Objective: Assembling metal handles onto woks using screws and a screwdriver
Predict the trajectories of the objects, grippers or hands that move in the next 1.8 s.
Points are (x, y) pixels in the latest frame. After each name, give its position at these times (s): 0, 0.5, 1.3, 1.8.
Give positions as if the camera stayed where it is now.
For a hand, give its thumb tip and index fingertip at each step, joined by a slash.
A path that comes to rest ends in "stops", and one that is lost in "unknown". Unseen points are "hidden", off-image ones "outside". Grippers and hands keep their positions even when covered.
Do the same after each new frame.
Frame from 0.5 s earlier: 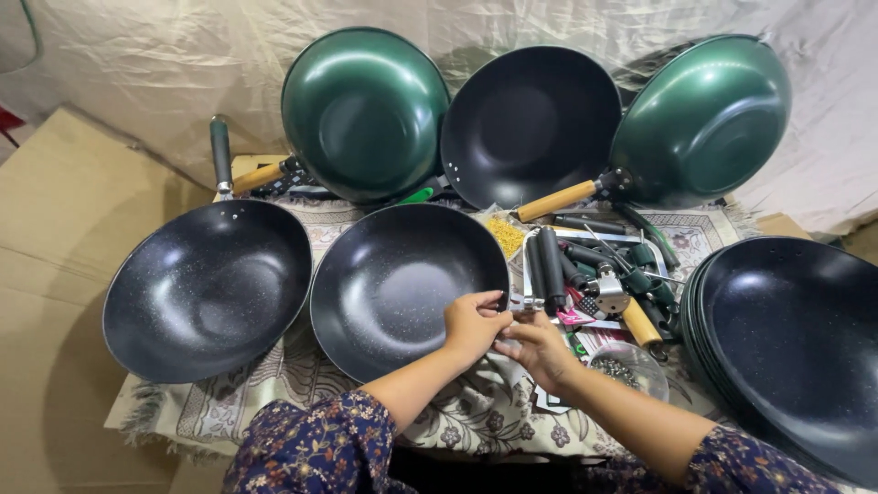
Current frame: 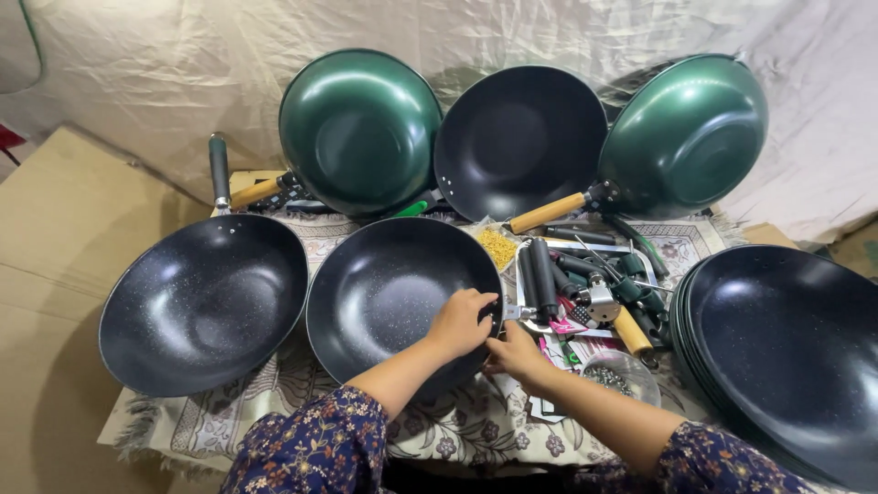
black speckled wok with metal bracket: (403, 307) (397, 332) (418, 341) (436, 333)
left hand: (487, 317)/(496, 297) (449, 297)/(470, 257) (405, 245)/(405, 241) (354, 290)/(371, 289)
right hand: (481, 342)/(486, 332) (486, 302)/(494, 290) (505, 344)/(519, 334) (514, 325)/(535, 325)

